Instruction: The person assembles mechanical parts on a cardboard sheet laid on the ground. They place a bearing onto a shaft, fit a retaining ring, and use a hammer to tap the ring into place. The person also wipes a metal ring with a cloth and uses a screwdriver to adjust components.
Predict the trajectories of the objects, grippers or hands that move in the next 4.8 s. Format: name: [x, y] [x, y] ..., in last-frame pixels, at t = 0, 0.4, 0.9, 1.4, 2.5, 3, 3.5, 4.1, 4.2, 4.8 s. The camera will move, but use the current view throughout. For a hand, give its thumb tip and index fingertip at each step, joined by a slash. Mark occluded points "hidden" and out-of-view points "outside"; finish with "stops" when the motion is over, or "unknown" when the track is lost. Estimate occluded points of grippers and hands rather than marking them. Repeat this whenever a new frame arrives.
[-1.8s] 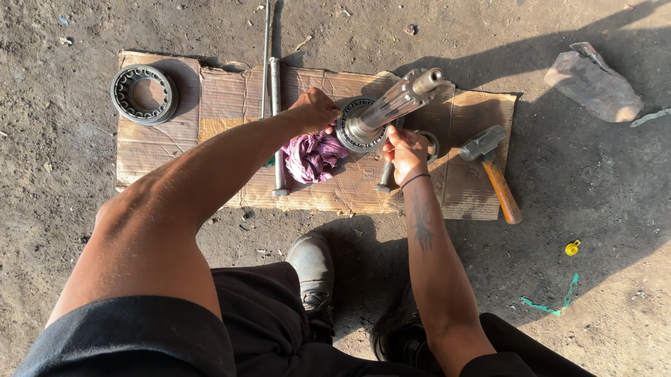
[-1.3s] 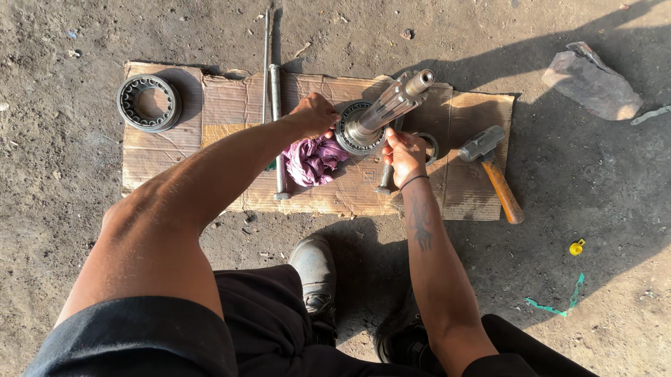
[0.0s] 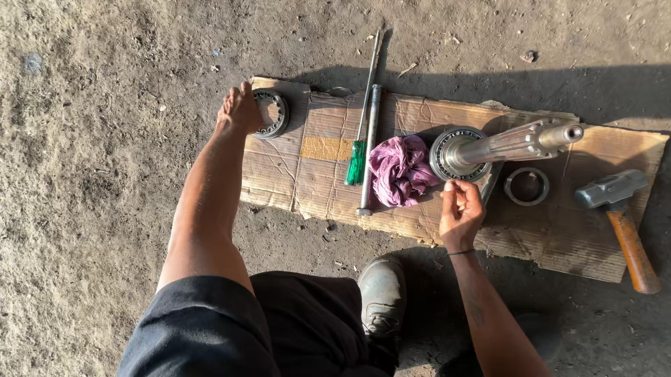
large roller bearing: [266, 113] [291, 132] [297, 132] [333, 152] [409, 196] [413, 198] [420, 197] [454, 207] [462, 210] [471, 216]
thin dark metal spacer ring: hidden hidden [295, 131] hidden [346, 150] stops
left hand: [266, 111]/[245, 91] [279, 130]/[269, 106] [289, 122]/[282, 103] [331, 140]/[326, 126] [388, 187]/[385, 180] [391, 188]/[390, 179] [405, 189]/[397, 178] [454, 206]/[449, 185] [463, 212]/[458, 191] [469, 224]/[467, 197]
right hand: [449, 186]/[451, 183] [446, 185]/[448, 183] [445, 188]/[447, 183] [408, 197]/[405, 191] [433, 199]/[422, 194] [443, 200]/[428, 193] [448, 200]/[435, 195] [461, 215]/[452, 194] [465, 220]/[455, 196] [469, 233]/[460, 199]

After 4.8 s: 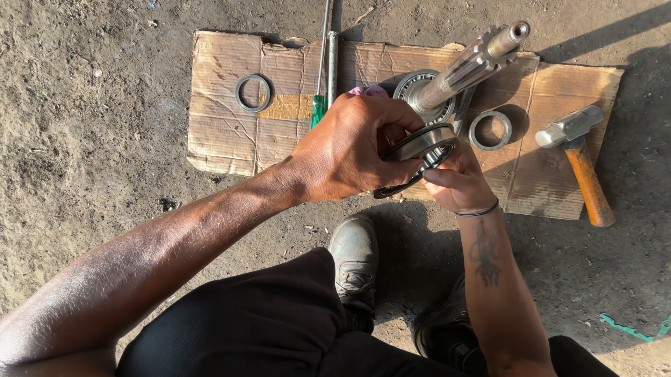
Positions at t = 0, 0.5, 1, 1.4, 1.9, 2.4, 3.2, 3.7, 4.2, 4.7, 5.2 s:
large roller bearing: [417, 157] [419, 158] [422, 156] [410, 146] [407, 143] [410, 142] [408, 141] [409, 142] [404, 144] [392, 130] [393, 130]
left hand: [414, 166]/[412, 135] [412, 169]/[416, 137] [412, 172]/[421, 140] [411, 152]/[408, 124] [414, 150]/[404, 121] [413, 152]/[404, 123] [411, 155]/[402, 127] [413, 158]/[404, 125] [403, 141]/[392, 118] [371, 109]/[372, 89] [370, 107]/[371, 90]
right hand: [429, 176]/[418, 140] [431, 178]/[421, 140] [427, 178]/[417, 143] [432, 164]/[419, 139] [421, 153]/[408, 136] [420, 157]/[409, 142] [417, 159]/[407, 144] [416, 158]/[409, 145] [416, 154]/[409, 136] [427, 155]/[420, 132] [430, 156]/[425, 133]

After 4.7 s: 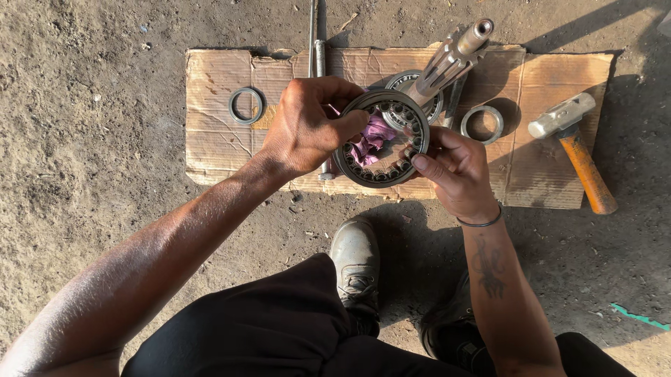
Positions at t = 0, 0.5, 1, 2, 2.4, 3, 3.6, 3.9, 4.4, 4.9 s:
large roller bearing: [382, 138] [382, 138] [383, 140] [389, 143] [394, 144] [392, 146] [392, 151] [390, 145] [387, 150] [385, 150]
left hand: [358, 120]/[359, 101] [358, 118]/[359, 102] [364, 126]/[364, 104] [371, 130]/[370, 105] [372, 135]/[375, 103] [369, 137]/[369, 111] [369, 143]/[368, 121] [370, 134]/[372, 95] [367, 141]/[371, 95] [371, 141]/[366, 79]
right hand: [417, 160]/[409, 139] [420, 161]/[414, 139] [409, 150]/[408, 141] [426, 150]/[418, 140] [439, 144]/[424, 136] [438, 146]/[425, 139] [437, 147]/[425, 137] [436, 145]/[423, 136] [431, 149]/[419, 138] [429, 151]/[419, 141]

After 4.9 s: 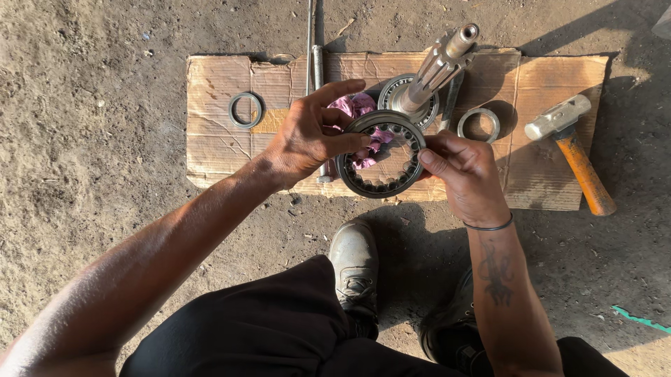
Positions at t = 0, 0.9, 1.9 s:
left hand: [366, 146]/[359, 84] [366, 150]/[361, 82] [359, 154]/[357, 137]
right hand: [425, 154]/[414, 144] [427, 156]/[423, 142] [433, 143]/[425, 139]

